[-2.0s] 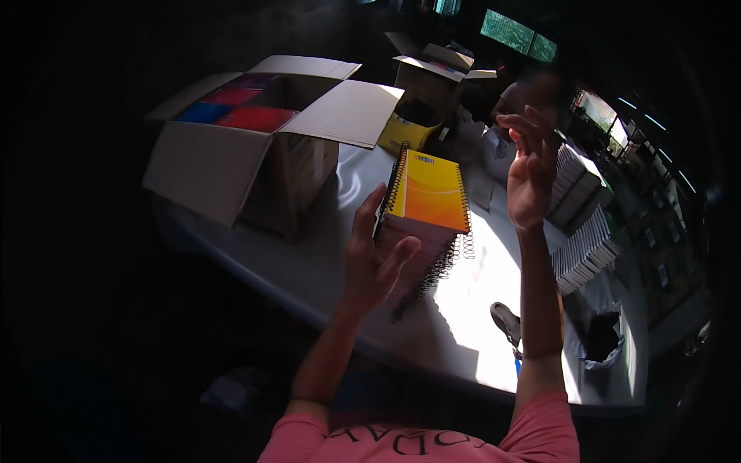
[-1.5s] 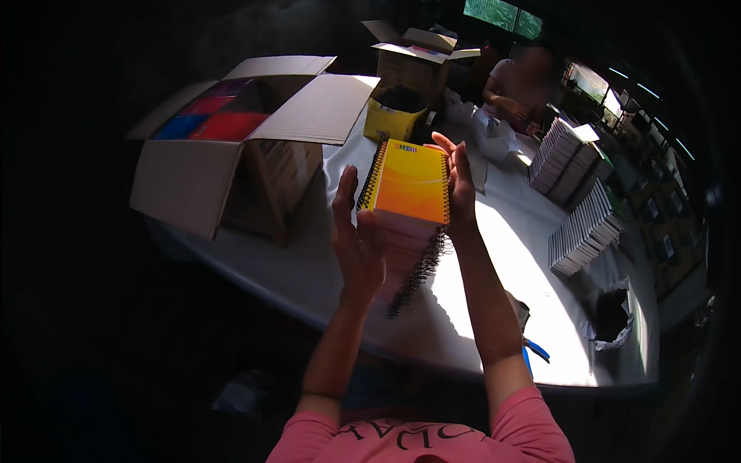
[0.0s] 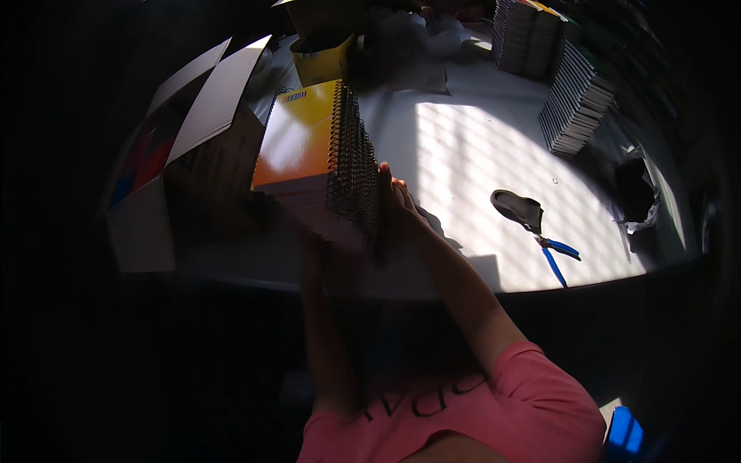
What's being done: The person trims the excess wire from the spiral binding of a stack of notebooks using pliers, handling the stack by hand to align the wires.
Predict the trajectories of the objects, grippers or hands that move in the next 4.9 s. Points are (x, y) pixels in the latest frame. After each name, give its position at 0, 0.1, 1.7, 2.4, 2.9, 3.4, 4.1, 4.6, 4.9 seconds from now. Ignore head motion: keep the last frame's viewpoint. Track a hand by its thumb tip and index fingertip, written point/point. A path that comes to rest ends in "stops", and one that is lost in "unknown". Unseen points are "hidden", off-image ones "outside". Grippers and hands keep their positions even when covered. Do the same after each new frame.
yellow-orange spiral notebook: (298, 135) (300, 136) (299, 168) stops
stack of spiral notebooks: (324, 179) (325, 179) (342, 212) stops
blue-handled cutting pliers: (553, 253) (553, 253) (545, 247) (388, 298) (374, 306) (378, 302) (382, 301) (377, 300) (375, 300)
left hand: (312, 230)/(291, 215) (312, 230)/(292, 215) (304, 278)/(303, 253) (346, 291)/(345, 282) (352, 291)/(351, 284) stops
right hand: (386, 164)/(377, 179) (387, 167)/(378, 184) (528, 253)/(554, 215) (403, 312)/(397, 283) (387, 309)/(385, 286) (390, 306)/(393, 280) (389, 307)/(392, 280) (384, 306)/(387, 276) (382, 304)/(385, 279)

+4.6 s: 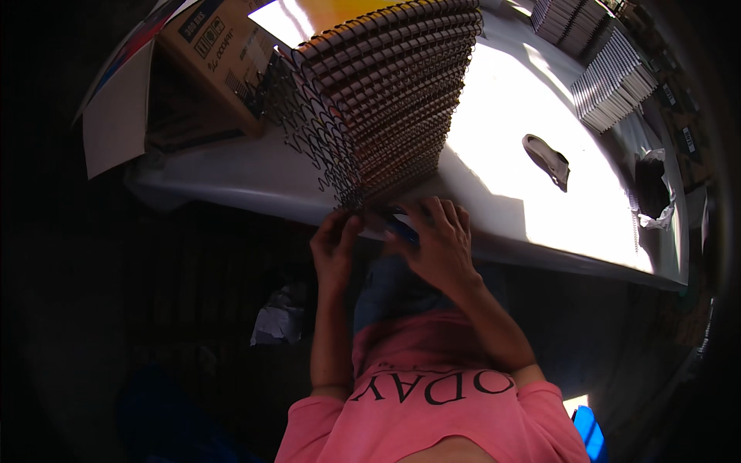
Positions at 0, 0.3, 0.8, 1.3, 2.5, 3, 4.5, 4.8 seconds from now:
blue-handled cutting pliers: (394, 221) (389, 222) (410, 215) (401, 217) (387, 211) (402, 208) (392, 202) (400, 203)
left hand: (355, 219)/(354, 211) (353, 217)/(356, 209) (329, 223)/(340, 208) (351, 200)/(340, 189) (350, 208)/(342, 200) (331, 205)/(336, 196) (354, 199)/(339, 181) (351, 204)/(339, 182)
right hand: (393, 234)/(403, 199) (391, 233)/(399, 203) (407, 236)/(411, 198) (402, 232)/(405, 194) (387, 221)/(395, 195) (397, 215)/(408, 185) (404, 216)/(404, 191) (405, 218)/(410, 185)

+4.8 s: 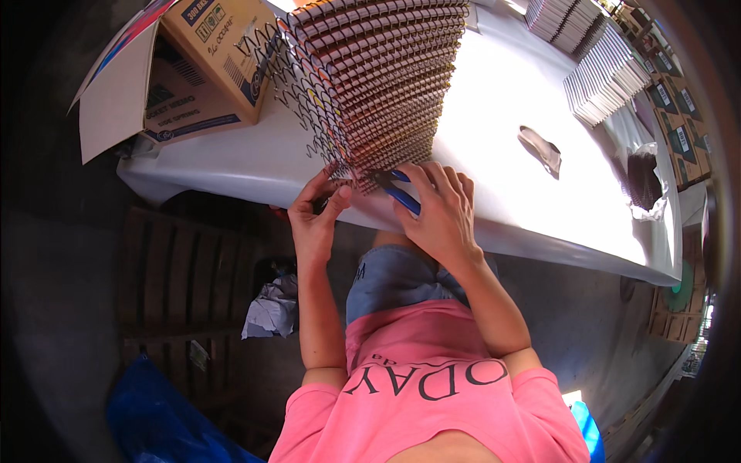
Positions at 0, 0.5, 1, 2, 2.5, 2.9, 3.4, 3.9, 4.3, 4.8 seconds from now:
blue-handled cutting pliers: (394, 186) (382, 186) (386, 157) (381, 180) (391, 184) (382, 175) (399, 174) (382, 174) (395, 169) (377, 166)
left hand: (346, 187)/(333, 166) (341, 180)/(332, 166) (343, 178)/(335, 163) (343, 184)/(339, 168) (340, 175)/(330, 160) (340, 174)/(334, 160) (338, 177)/(331, 160) (343, 167)/(337, 156) (335, 167)/(326, 150) (338, 164)/(331, 150)
right hand: (399, 201)/(404, 168) (392, 201)/(392, 176) (384, 167)/(392, 134) (390, 195)/(394, 163) (393, 198)/(398, 169) (389, 194)/(394, 160) (400, 192)/(406, 154) (384, 192)/(393, 161) (396, 188)/(402, 147) (375, 181)/(386, 151)

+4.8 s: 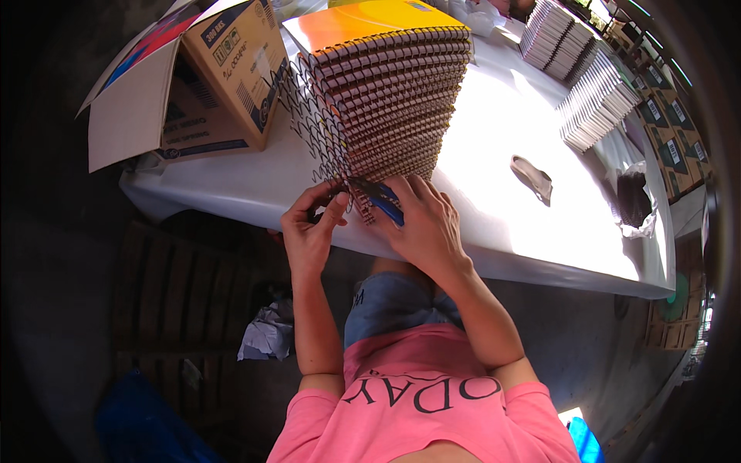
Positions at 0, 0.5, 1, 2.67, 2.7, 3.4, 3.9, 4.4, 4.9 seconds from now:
blue-handled cutting pliers: (380, 198) (390, 196) (385, 196) (457, 218) (457, 221) (470, 235) (398, 192) (389, 187) (395, 193)
left hand: (344, 195)/(336, 181) (349, 197)/(335, 173) (345, 195)/(338, 179) (281, 281)/(283, 274) (278, 291)/(281, 285) (253, 261)/(246, 253) (335, 162)/(324, 150) stops
right hand: (378, 212)/(389, 184) (390, 214)/(399, 175) (389, 217)/(392, 182) (439, 233)/(447, 205) (441, 236)/(448, 208) (467, 249)/(463, 220) (401, 214)/(409, 173) (390, 209)/(401, 172) (397, 209)/(402, 175)

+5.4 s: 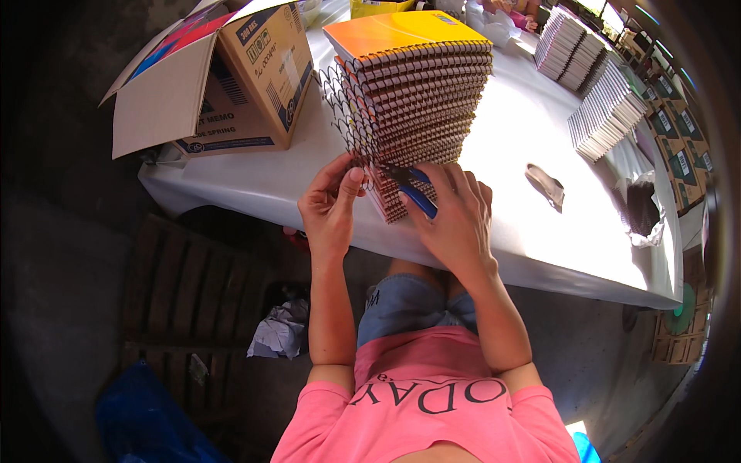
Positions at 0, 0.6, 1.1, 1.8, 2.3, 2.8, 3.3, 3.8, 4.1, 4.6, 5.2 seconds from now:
blue-handled cutting pliers: (411, 185) (413, 186) (404, 181) (422, 185) (414, 174) (421, 180) (407, 170) (422, 162) (410, 161) (425, 160) (415, 160)
bunch of black wire offcuts: (332, 199) (334, 193) (337, 194) (332, 197) (342, 177) (341, 180) (340, 179) (337, 187) (340, 171) (336, 167) (356, 171)
left hand: (357, 170)/(349, 153) (356, 170)/(349, 155) (358, 174)/(353, 159) (320, 192)/(329, 178) (353, 152)/(360, 147) (365, 156)/(363, 148) (364, 157)/(365, 150) (324, 155)/(338, 141) (346, 143)/(355, 124) (354, 144)/(353, 126) (338, 145)/(352, 131)
right hand: (412, 202)/(423, 167) (417, 205)/(425, 169) (412, 200)/(419, 167) (423, 200)/(432, 165) (417, 192)/(427, 153) (425, 194)/(431, 163) (408, 191)/(417, 156) (422, 182)/(433, 143) (413, 182)/(421, 141) (425, 176)/(433, 140) (413, 177)/(418, 144)

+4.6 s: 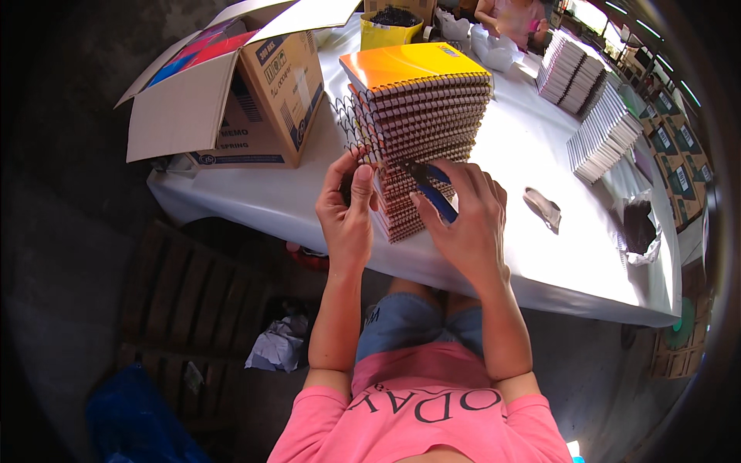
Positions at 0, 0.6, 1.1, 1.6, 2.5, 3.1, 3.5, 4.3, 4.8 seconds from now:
blue-handled cutting pliers: (428, 184) (419, 183) (420, 173) (427, 180) (425, 168) (429, 160) (431, 164) (432, 160) (435, 167)
bunch of black wire offcuts: (346, 188) (365, 192) (346, 177) (346, 176) (340, 195) (390, 195) (378, 183) (361, 188) (358, 188)
left hand: (364, 166)/(364, 150) (349, 166)/(362, 154) (363, 155)/(366, 140) (372, 151)/(367, 136) (354, 169)/(359, 156) (406, 167)/(388, 146) (394, 169)/(382, 161) (365, 158)/(378, 158) (358, 154)/(378, 144)
right hand: (428, 199)/(436, 165) (417, 199)/(422, 168) (417, 191)/(430, 154) (435, 190)/(437, 165) (422, 178)/(430, 155) (433, 179)/(437, 147) (441, 185)/(445, 141) (435, 174)/(436, 136) (447, 186)/(446, 140)

